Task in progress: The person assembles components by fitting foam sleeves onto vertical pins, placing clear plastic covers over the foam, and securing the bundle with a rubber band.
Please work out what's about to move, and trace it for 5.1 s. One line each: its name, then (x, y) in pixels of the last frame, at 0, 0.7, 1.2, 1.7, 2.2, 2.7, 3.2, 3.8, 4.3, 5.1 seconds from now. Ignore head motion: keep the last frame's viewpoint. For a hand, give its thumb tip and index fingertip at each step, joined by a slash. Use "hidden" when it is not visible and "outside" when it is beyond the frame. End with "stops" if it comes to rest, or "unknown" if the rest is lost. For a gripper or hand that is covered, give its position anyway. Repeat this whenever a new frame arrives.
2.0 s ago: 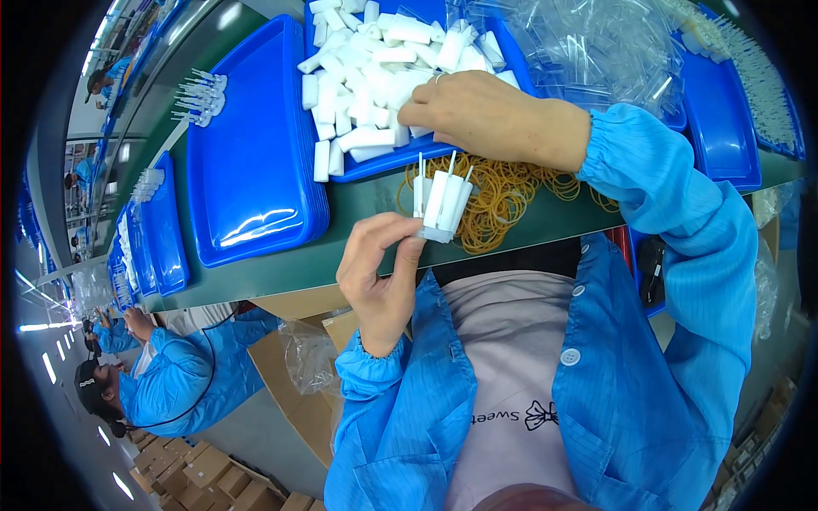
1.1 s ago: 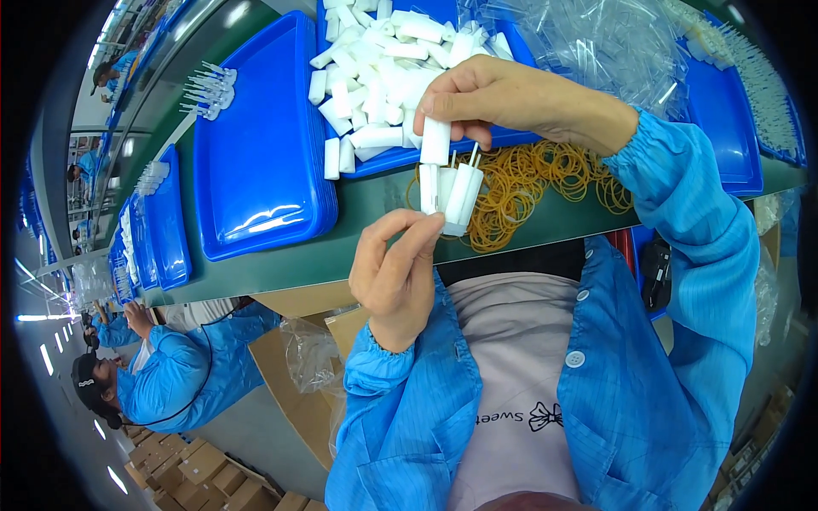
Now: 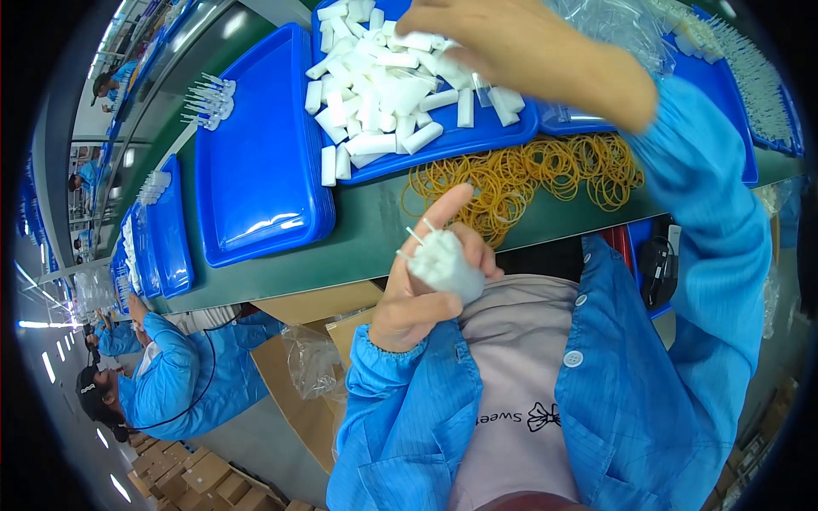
pin holder with white foam sleeves: (445, 264) (412, 282) (406, 303) (412, 298) (481, 266) (503, 256) (478, 256) (528, 249) (550, 254) (549, 262)
clear plastic cover: hidden hidden hidden hidden hidden hidden (667, 148) (671, 249) (633, 262) (617, 279)
left hand: (463, 305)/(460, 193) (422, 312)/(434, 254) (409, 330)/(420, 273) (418, 321)/(427, 263) (488, 293)/(494, 238) (504, 268)/(512, 225) (515, 278)/(490, 204) (572, 289)/(543, 207) (559, 276)/(548, 203) (557, 296)/(540, 245)
right hand: (452, 72)/(411, 44) (439, 18)/(415, 11) (447, 16)/(431, 16) (571, 55)/(539, 23) (634, 162)/(654, 125) (632, 168)/(646, 153) (671, 160)/(686, 138) (672, 268)/(705, 203) (628, 282)/(667, 227) (617, 304)/(671, 250)

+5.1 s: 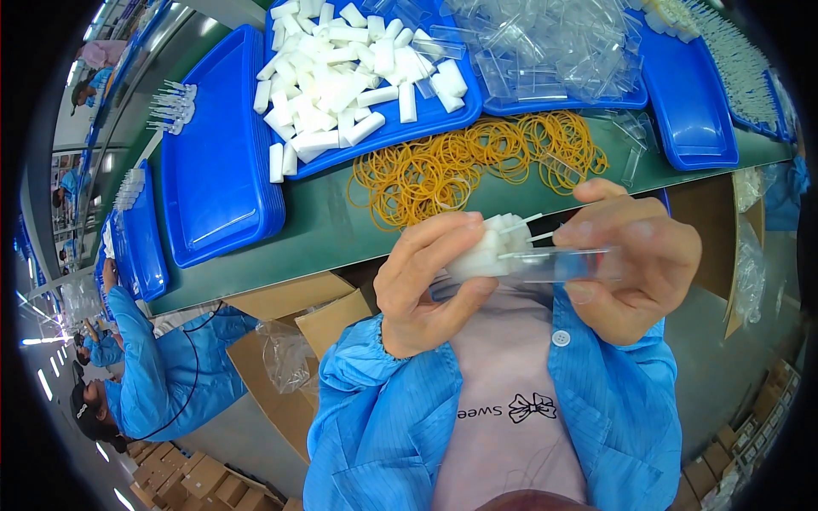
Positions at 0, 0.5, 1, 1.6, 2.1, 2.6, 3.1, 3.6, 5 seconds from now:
pin holder with white foam sleeves: (488, 248) (488, 242) (488, 242) (497, 239) (489, 224) (497, 210) (511, 241) (506, 238) (514, 233)
clear plastic cover: (552, 264) (540, 253) (540, 243) (538, 230) (527, 215) (543, 215) (540, 249) (526, 251) hidden
left hand: (501, 283)/(474, 230) (490, 277)/(479, 240) (483, 268)/(483, 238) (489, 258)/(494, 230) (489, 246)/(490, 209) (475, 236)/(454, 189) (494, 287)/(472, 233) (489, 283)/(467, 231) (493, 275)/(472, 216)
right hand: (559, 291)/(614, 231) (542, 271)/(564, 226) (546, 258)/(564, 213) (549, 245)/(564, 197) (555, 205)/(547, 187) (574, 210)/(577, 196) (548, 262)/(557, 244) (540, 253)/(544, 228) (648, 213)/(630, 184)

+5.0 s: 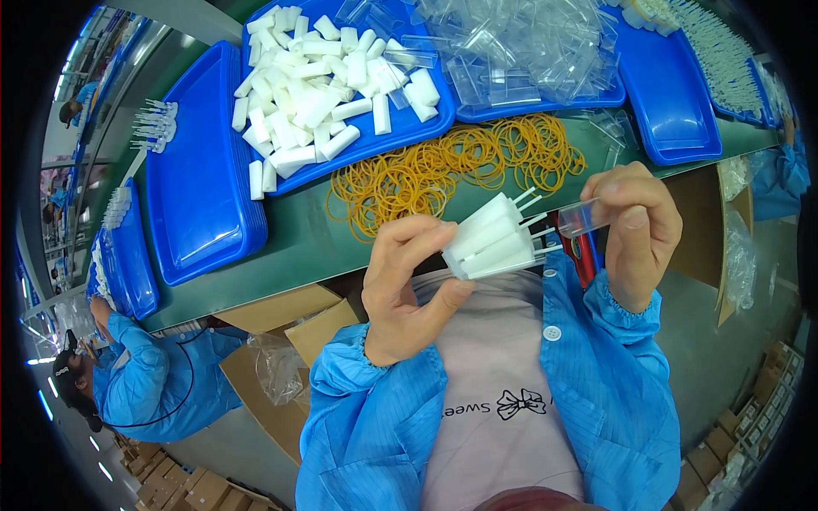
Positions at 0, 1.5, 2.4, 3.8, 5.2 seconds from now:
pin holder with white foam sleeves: (489, 240) (497, 253) (500, 236) (500, 254) (475, 239)
clear plastic cover: (589, 216) (534, 247) (536, 240) (515, 269) (486, 264)
left hand: (471, 282)/(447, 226) (486, 297)/(491, 258) (476, 275)/(455, 211) (479, 300)/(458, 248) (451, 278)/(427, 215)
right hand: (624, 214)/(604, 185) (549, 222)/(550, 217) (563, 221)/(580, 209) (531, 278)/(543, 266) (610, 178)/(611, 148)

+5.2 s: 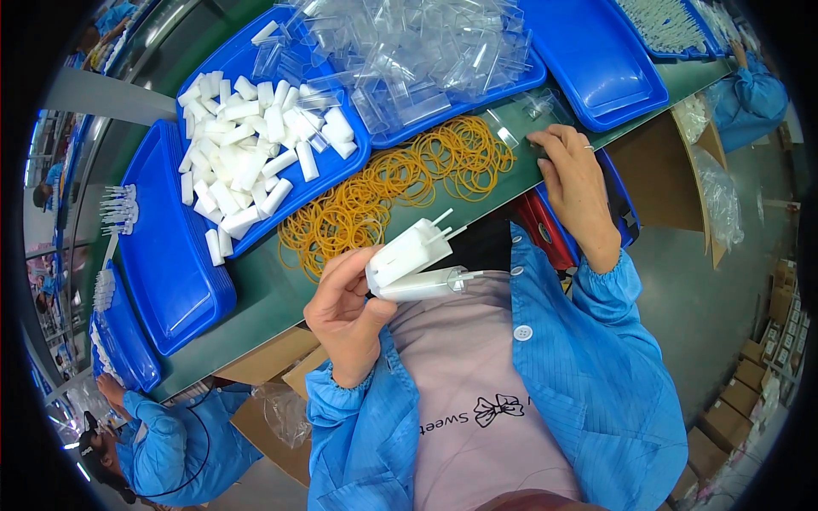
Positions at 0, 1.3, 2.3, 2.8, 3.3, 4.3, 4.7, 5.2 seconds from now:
pin holder with white foam sleeves: (412, 262) (442, 255) (435, 257) (437, 256) (447, 274) (442, 256) (427, 243) (440, 254)
clear plastic cover: hidden (520, 200) (490, 235) (497, 252) (487, 262) (497, 222) (482, 230) (470, 266)
left hand: (395, 305)/(363, 249) (446, 301)/(408, 250) (443, 301)/(417, 253) (435, 299)/(425, 257) (457, 315)/(440, 277) (436, 302)/(378, 239) (405, 283)/(387, 237) (429, 301)/(399, 253)
right hand: (549, 160)/(541, 129) (531, 177)/(525, 167) (499, 226)/(495, 208) (510, 248)/(510, 223) (499, 232)/(507, 222) (504, 222)/(490, 179) (504, 227)/(512, 205) (489, 270)/(504, 251)

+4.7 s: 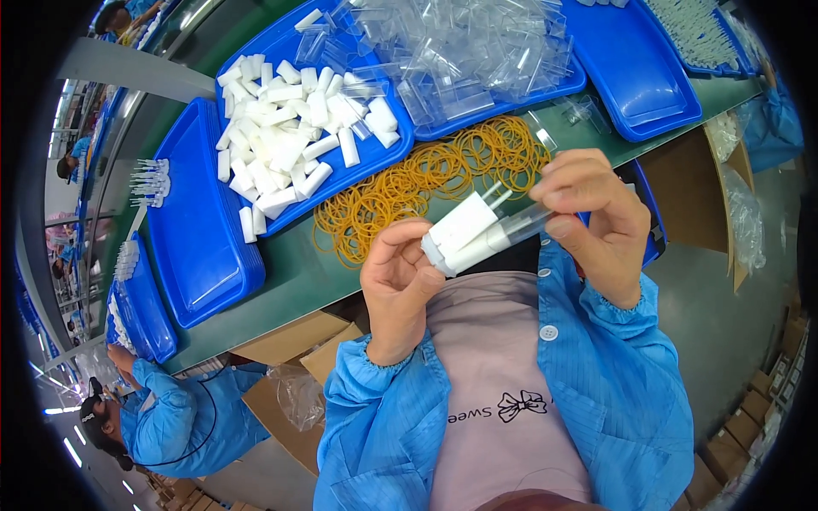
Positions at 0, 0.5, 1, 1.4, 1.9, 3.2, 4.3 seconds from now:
pin holder with white foam sleeves: (465, 235) (478, 247) (484, 243) (469, 236) (469, 237) (446, 245) (483, 248)
clear plastic cover: (521, 226) (507, 261) (504, 252) (485, 252) (485, 253) hidden hidden
clear plastic cover: hidden hidden hidden hidden hidden (554, 138) (556, 230)
left hand: (441, 272)/(426, 226) (462, 292)/(438, 242) (468, 289)/(445, 238) (454, 273)/(431, 232) (444, 271)/(430, 230) (390, 270)/(393, 214) (461, 290)/(453, 243)
right hand: (542, 226)/(552, 205) (525, 266)/(541, 249) (510, 262)/(525, 246) (503, 253)/(512, 238) (511, 245)/(513, 224) (555, 151)/(558, 131) (572, 242)/(570, 209)

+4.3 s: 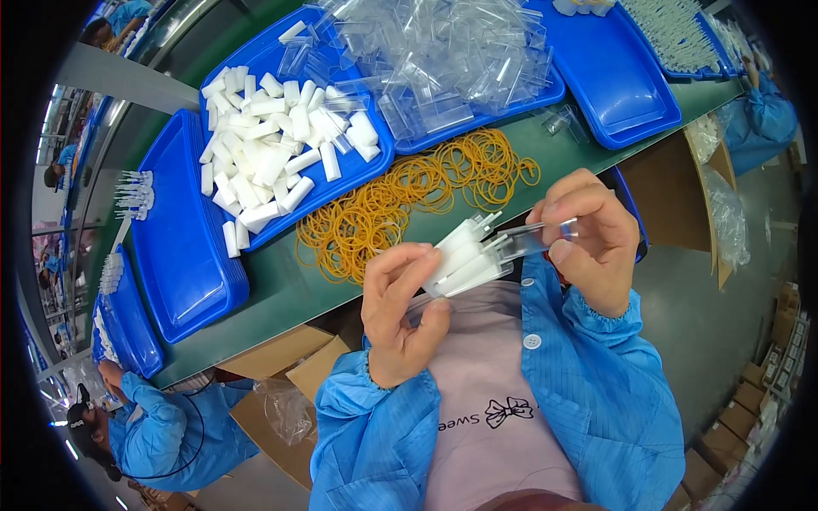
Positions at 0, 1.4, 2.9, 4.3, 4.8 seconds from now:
pin holder with white foam sleeves: (463, 259) (477, 263) (476, 241) (463, 244) (464, 256)
clear plastic cover: (534, 239) (511, 256) (481, 243) hidden hidden
clear plastic cover: hidden hidden hidden (552, 217) (528, 233)
left hand: (443, 301)/(433, 255) (461, 304)/(456, 243) (487, 291)/(448, 216) (462, 285)/(430, 227) (472, 297)/(438, 244)
right hand: (550, 250)/(547, 219) (530, 261)/(530, 225) (484, 273)/(475, 216) (574, 219)/(576, 183) (548, 234)/(547, 194)

